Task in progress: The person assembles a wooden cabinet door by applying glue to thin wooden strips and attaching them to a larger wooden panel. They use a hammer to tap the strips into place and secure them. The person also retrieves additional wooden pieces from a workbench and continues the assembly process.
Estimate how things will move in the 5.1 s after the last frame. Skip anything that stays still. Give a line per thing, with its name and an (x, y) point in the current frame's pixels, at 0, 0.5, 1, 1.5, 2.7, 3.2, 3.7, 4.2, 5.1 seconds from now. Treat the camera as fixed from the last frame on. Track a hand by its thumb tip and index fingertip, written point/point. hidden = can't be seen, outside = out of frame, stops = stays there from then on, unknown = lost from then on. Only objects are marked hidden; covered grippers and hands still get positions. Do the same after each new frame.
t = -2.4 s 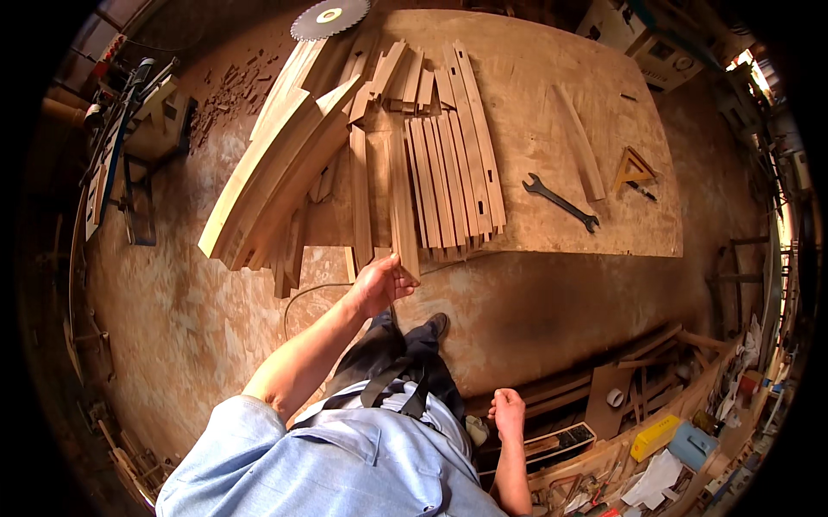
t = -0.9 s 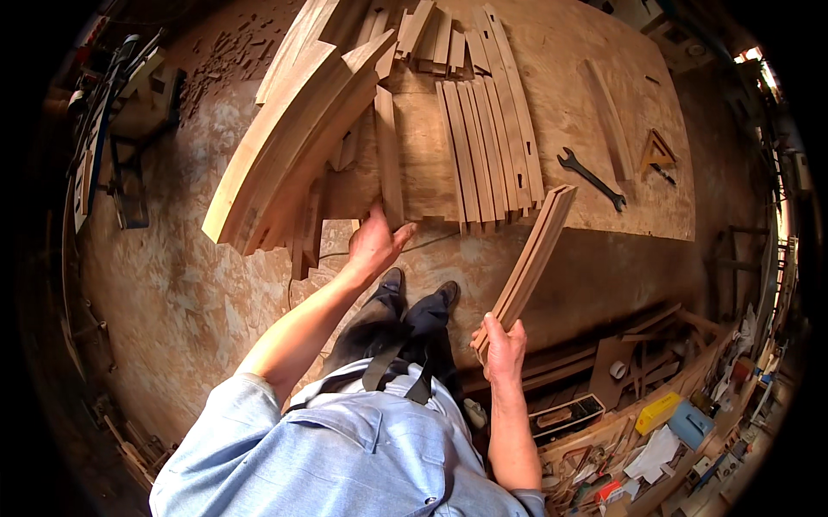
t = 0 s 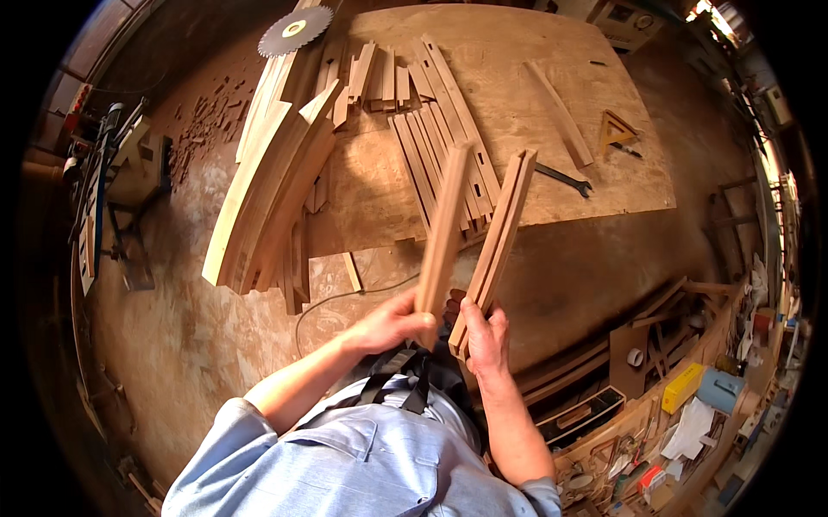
grooved wooden strip with mitred ends: (495, 248) (534, 359) (508, 470) outside hidden outside outside outside outside
grooved wooden strip with mitred ends: (442, 243) (517, 350) (509, 472) outside hidden outside outside outside outside
left hand: (435, 320)/(443, 300) (451, 402)/(478, 364) (414, 471)/(453, 462) outside outside outside outside outside outside
right hand: (466, 301)/(465, 294) (475, 383)/(480, 377) (437, 480)/(457, 472) outside outside outside outside outside outside

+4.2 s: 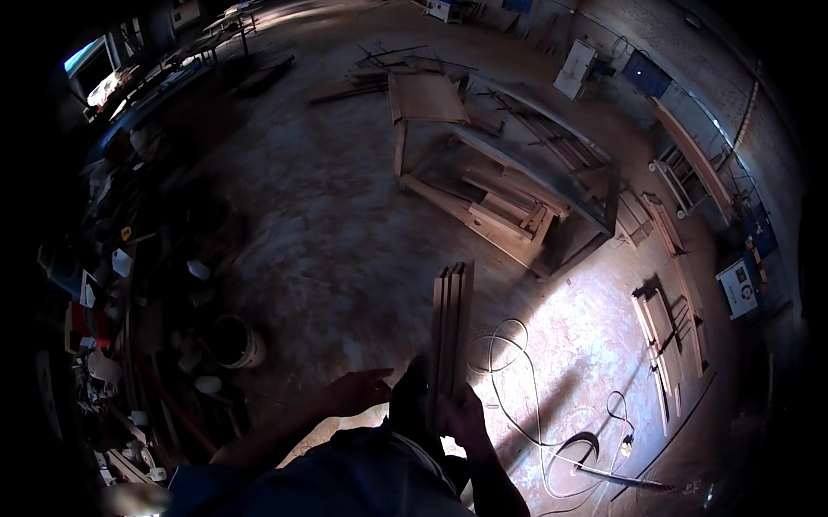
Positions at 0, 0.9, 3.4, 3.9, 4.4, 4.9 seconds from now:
grooved wooden strip with mitred ends: (458, 343) (370, 152) (429, 149) stops
grooved wooden strip with mitred ends: (441, 343) (361, 154) (414, 99) stops
left hand: (384, 396)/(386, 374) (367, 168)/(369, 172) (409, 99)/(414, 95) stops
right hand: (438, 400)/(442, 390) (374, 177)/(380, 175) (418, 145)/(418, 149) (415, 152)/(408, 150) (414, 155)/(406, 153) (414, 146)/(413, 149)

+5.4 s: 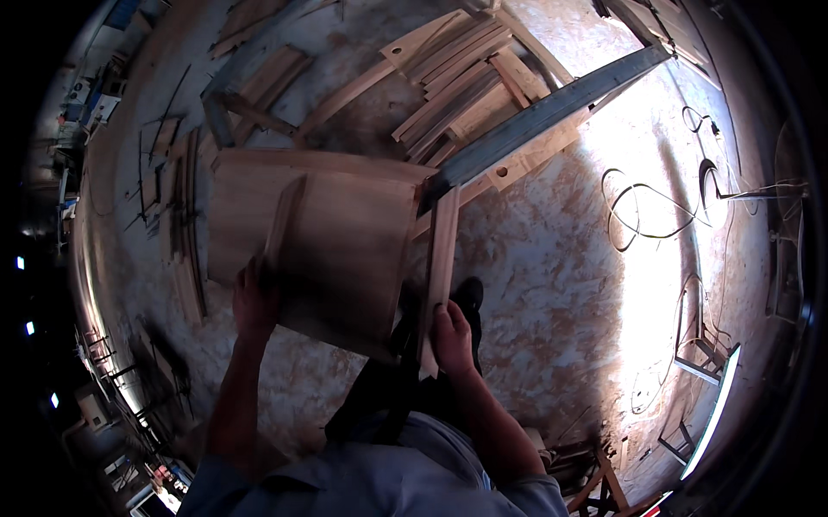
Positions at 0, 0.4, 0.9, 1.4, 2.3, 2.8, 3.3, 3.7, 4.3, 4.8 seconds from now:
grooved wooden strip with mitred ends: (440, 277) (476, 301) (516, 395) (500, 496) outside outside outside outside outside outside
grooved wooden strip with mitred ends: (274, 253) (277, 256) (340, 281) (500, 515) outside outside outside stops
left hand: (276, 282)/(253, 258) (287, 281)/(267, 259) (334, 307)/(324, 276) outside/(502, 483) outside outside outside outside outside outside
right hand: (439, 306)/(430, 303) (482, 329)/(456, 330) (472, 419)/(473, 405) (457, 499)/(488, 493) outside outside outside outside outside outside

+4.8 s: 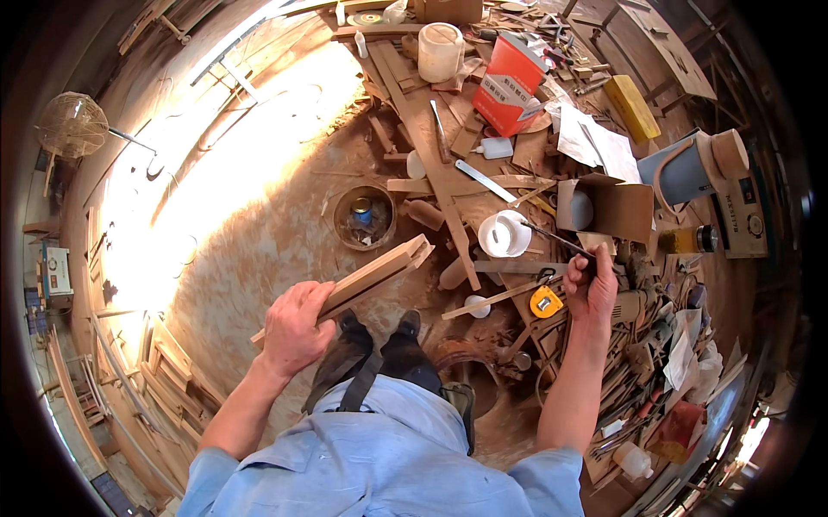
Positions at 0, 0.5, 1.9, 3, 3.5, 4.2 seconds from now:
grooved wooden strip with mitred ends: (347, 288) (342, 298) (334, 305) stops
thin dark-handled glue brush: (559, 240) (490, 267) (452, 283) (453, 289) (459, 291) (432, 314)
left hand: (325, 318)/(330, 287) (321, 328)/(324, 297) (313, 336)/(315, 306) (314, 341)/(315, 311) (314, 340)/(313, 310) (313, 336)/(309, 305)
right hand: (600, 244)/(588, 249) (536, 249)/(529, 256) (508, 279)/(496, 283) (500, 287)/(491, 286) (494, 298)/(486, 302) (456, 332)/(461, 329)

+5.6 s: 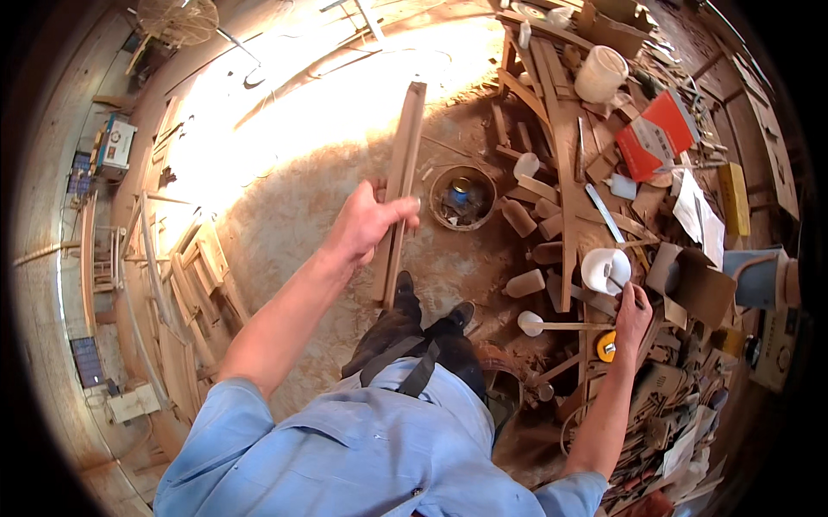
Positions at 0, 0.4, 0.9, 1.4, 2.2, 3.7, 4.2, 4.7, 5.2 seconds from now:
grooved wooden strip with mitred ends: (400, 191) (405, 185) (443, 215) (425, 218) (417, 224) (403, 224) (403, 227) (400, 222) (398, 222)
thin dark-handled glue brush: (625, 292) (637, 292) (582, 317) (560, 329) (552, 318) (534, 320) (537, 323) (498, 322) (625, 323)
left hand: (416, 202)/(400, 188) (386, 152)/(400, 164) (427, 182)/(443, 200) (412, 199)/(430, 207) (391, 196)/(408, 208) (376, 198)/(395, 210) (373, 202)/(394, 213) (372, 199)/(391, 210) (371, 200)/(386, 208)
right hand: (633, 283)/(625, 288) (663, 309)/(651, 307) (621, 332)/(606, 331) (574, 336)/(566, 335) (574, 339)/(569, 331) (547, 346)/(544, 339) (547, 348)/(545, 344) (490, 360)/(496, 348) (623, 344)/(625, 333)

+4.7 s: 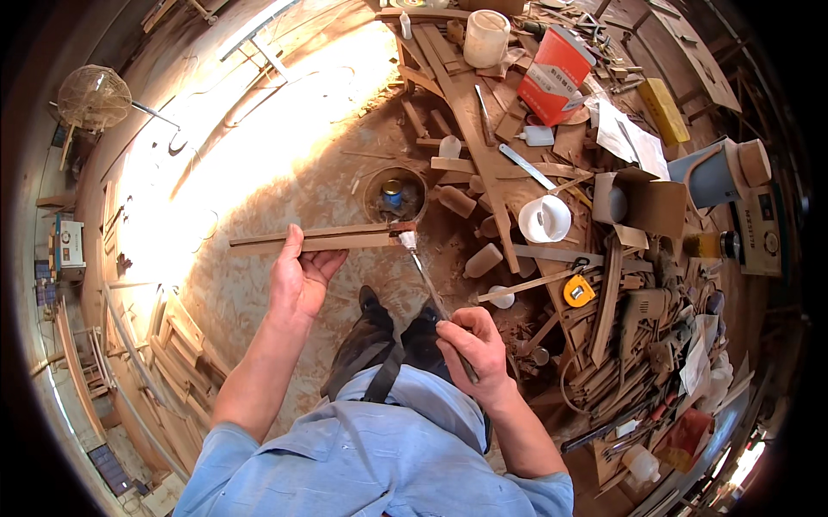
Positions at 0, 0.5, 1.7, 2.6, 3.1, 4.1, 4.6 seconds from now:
grooved wooden strip with mitred ends: (323, 238) (321, 239) (242, 328) (177, 391) stops
thin dark-handled glue brush: (437, 302) (575, 264) hidden hidden hidden hidden hidden
left hand: (292, 225)/(313, 230) (290, 226)/(307, 230) (262, 368)/(262, 337) (214, 460)/(212, 463) (191, 444)/(184, 445) (176, 428)/(170, 429) (177, 428)/(170, 429)
right hand: (443, 341)/(442, 327) (581, 284)/(579, 273) (289, 376)/(272, 337) (175, 392)/(178, 386) (180, 393)/(182, 385) (182, 397)/(184, 388) (180, 402)/(182, 393)

